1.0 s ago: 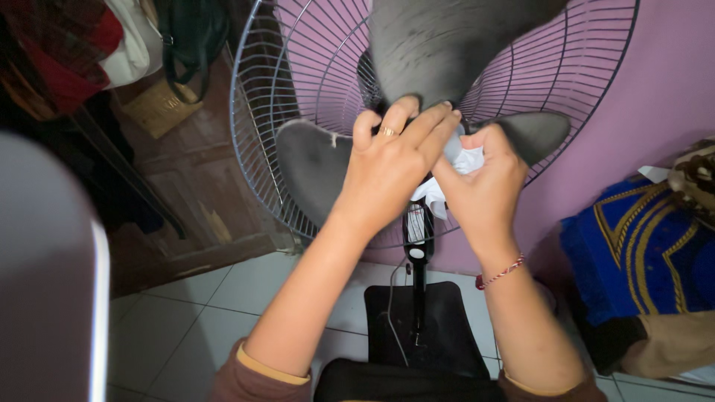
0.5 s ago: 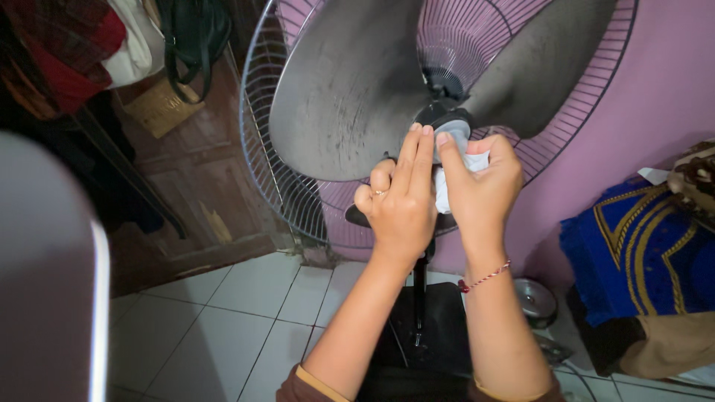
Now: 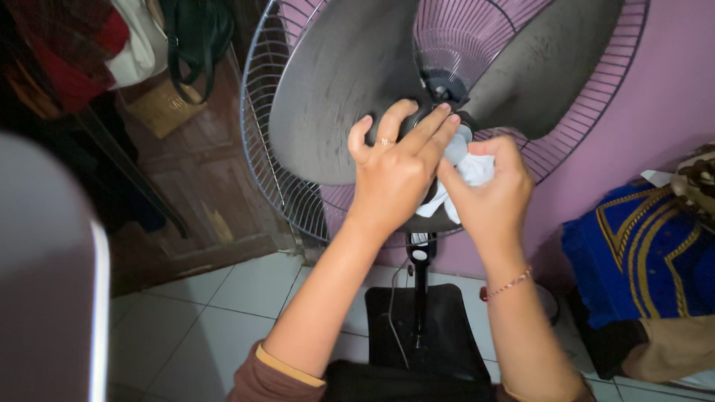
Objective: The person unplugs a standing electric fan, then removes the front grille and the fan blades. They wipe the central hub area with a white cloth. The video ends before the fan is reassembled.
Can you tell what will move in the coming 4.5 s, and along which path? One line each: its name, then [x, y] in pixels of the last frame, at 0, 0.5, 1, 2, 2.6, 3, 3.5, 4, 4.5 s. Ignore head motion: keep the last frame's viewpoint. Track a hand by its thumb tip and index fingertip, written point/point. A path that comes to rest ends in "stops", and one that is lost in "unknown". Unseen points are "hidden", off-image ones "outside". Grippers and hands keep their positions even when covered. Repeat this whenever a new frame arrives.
white cloth: [469, 174] [469, 179] [476, 173] [475, 176] [474, 173] [477, 171] [482, 171] stops
left hand: [437, 150]/[450, 118] [432, 170]/[432, 135] [448, 173]/[455, 135] [439, 175]/[427, 136] [438, 147]/[450, 111] [439, 156]/[439, 119] [447, 202]/[425, 160] [443, 158]/[438, 95] [450, 203]/[418, 154]
right hand: [441, 162]/[473, 153] [437, 168]/[468, 155] [451, 161]/[474, 155] [447, 149]/[476, 157] stops

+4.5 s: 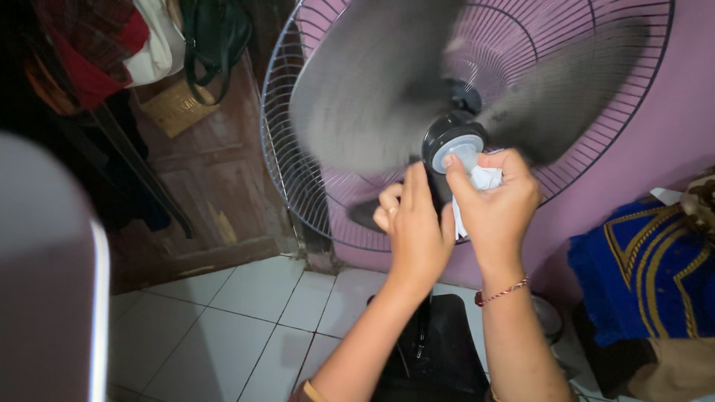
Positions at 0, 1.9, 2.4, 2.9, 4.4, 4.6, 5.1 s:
dark three-blade fan propeller: [455, 140] [426, 119] [422, 118] [426, 123] [436, 134] [439, 133] [440, 139]
white cloth: [481, 181] hidden hidden [494, 287] [457, 177] [459, 172] [456, 178]
left hand: [448, 212]/[419, 163] [420, 133]/[428, 105] [416, 129]/[421, 102] [423, 148]/[418, 116] [442, 201]/[399, 150] [459, 221]/[408, 160] [401, 172]/[426, 115]

